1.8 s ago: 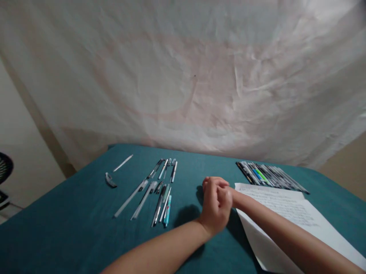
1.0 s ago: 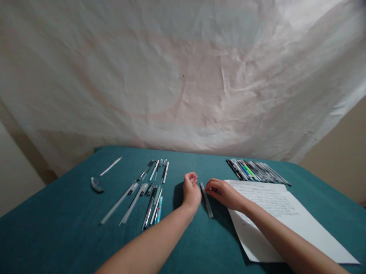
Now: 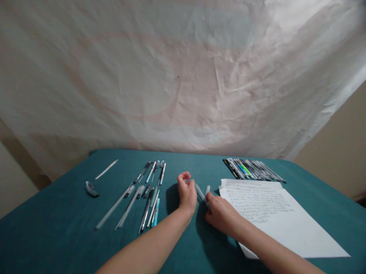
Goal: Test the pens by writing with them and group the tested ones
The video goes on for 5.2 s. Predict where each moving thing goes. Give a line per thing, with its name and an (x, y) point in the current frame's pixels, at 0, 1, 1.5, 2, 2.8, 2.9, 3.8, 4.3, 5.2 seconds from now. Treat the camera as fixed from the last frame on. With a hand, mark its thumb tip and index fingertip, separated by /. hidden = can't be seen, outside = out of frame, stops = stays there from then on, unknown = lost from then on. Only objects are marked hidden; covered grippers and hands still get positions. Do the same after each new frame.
clear pen barrel: (202, 196) (191, 173) (192, 176) (198, 177) stops
thin black ink refill: hidden (212, 191) (222, 182) (213, 181) hidden hidden hidden hidden hidden
small black pen end plug: hidden (209, 197) (209, 197) (209, 197) (214, 190) (216, 183) (215, 180) (216, 181) hidden
left hand: (193, 180)/(188, 174) (190, 173)/(191, 174) (190, 174)/(191, 175) (196, 176)/(196, 178) stops
right hand: (213, 212)/(207, 203) (231, 202)/(224, 205) (237, 191)/(230, 193) (226, 184)/(222, 181) (214, 190)/(214, 193) (217, 184)/(217, 185) (217, 182)/(215, 182) (217, 183)/(215, 182) (216, 181)/(216, 186)

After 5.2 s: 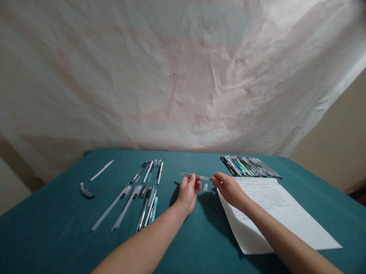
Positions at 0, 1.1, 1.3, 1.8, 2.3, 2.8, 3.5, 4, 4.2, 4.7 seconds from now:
clear pen barrel: (196, 176) (196, 176) (196, 177) (197, 175) (202, 174) (252, 168) (297, 207) stops
left hand: (195, 174)/(195, 177) (195, 175)/(196, 177) (195, 175)/(196, 177) (196, 175)/(197, 176) (197, 174)/(199, 173) (234, 204)/(236, 202) (240, 232)/(240, 219) stops
right hand: (213, 179)/(213, 184) (212, 179)/(215, 188) (211, 182)/(212, 183) (213, 178)/(215, 183) (215, 177)/(214, 182) (248, 165)/(237, 167) (278, 203)/(281, 210) stops

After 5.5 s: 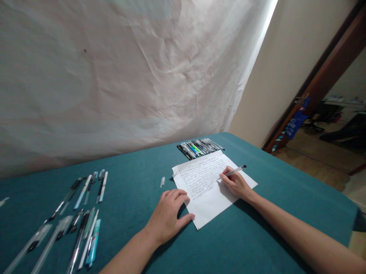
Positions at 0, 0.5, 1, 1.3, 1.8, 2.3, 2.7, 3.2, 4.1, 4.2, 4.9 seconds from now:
clear pen barrel: (232, 173) (233, 171) (163, 186) (164, 185) (169, 188) (174, 194) (173, 192) (172, 194) (163, 186) (158, 187) (178, 156)
clear pen cap: (162, 182) (162, 182) (162, 182) (160, 180) (157, 178) (159, 181) (161, 181) (161, 182) (151, 182) (151, 182) hidden
right hand: (221, 176)/(225, 180) (222, 172)/(222, 177) (159, 189)/(154, 184) (160, 190)/(151, 182) (160, 193)/(152, 178) (164, 191)/(164, 192) (164, 190)/(163, 190) (162, 191)/(159, 194) (164, 193)/(163, 192) (166, 193)/(167, 195) (181, 156)/(182, 156)

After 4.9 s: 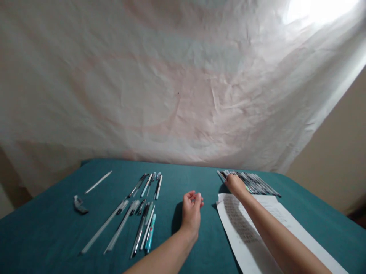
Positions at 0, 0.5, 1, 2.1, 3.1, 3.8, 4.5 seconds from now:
white pen barrel: (159, 187) (159, 187) (159, 192) (200, 216) (211, 215) (217, 196) (220, 195)
black ink refill with pointed tip: hidden hidden hidden hidden (204, 196) (231, 170) (240, 167)
left hand: (199, 193)/(195, 193) (201, 198)/(202, 198) (215, 227)/(215, 213) (193, 196)/(192, 191) (196, 194)/(193, 190) (219, 206)/(220, 200) (220, 208)/(223, 201)
right hand: (226, 182)/(227, 182) (195, 181)/(195, 181) (155, 179)/(153, 180) (191, 202)/(187, 205) (209, 208)/(207, 206) (228, 174)/(229, 175) (237, 170)/(238, 171)

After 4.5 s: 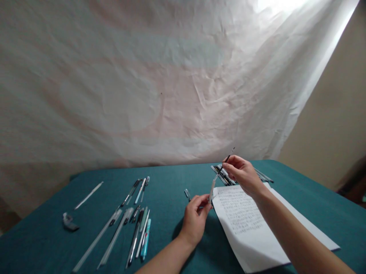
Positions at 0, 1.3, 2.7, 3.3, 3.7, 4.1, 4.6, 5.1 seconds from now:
white pen barrel: (212, 191) (180, 187) (201, 192) (202, 190) (201, 192) (201, 191) (202, 192) (203, 195)
left hand: (211, 204)/(214, 197) (184, 193)/(184, 191) (203, 200)/(203, 196) (203, 200)/(203, 197) (203, 201)/(204, 198) (203, 200)/(204, 198) (205, 200)/(205, 200) (207, 202)/(207, 201)
right hand: (223, 164)/(225, 165) (192, 203)/(191, 206) (208, 177)/(205, 171) (206, 179)/(204, 173) (208, 180)/(201, 179) (208, 179)/(201, 178) (207, 179)/(203, 180) (205, 180)/(203, 181)

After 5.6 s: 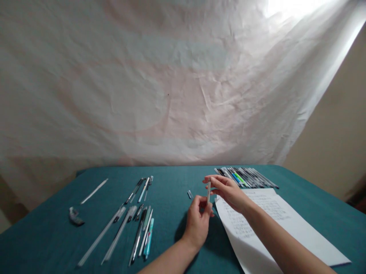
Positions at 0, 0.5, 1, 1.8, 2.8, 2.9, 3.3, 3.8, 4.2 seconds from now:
white pen barrel: (209, 195) (208, 195) (208, 196) (279, 202) (298, 226) stops
left hand: (211, 204)/(211, 204) (211, 204)/(211, 204) (212, 204)/(211, 204) (239, 244)/(244, 239) (241, 248)/(242, 239) stops
right hand: (212, 180)/(206, 181) (211, 181)/(205, 182) (210, 180)/(204, 183) (261, 202)/(256, 205) (277, 223)/(280, 230) (277, 223)/(280, 230) (277, 223)/(281, 230) stops

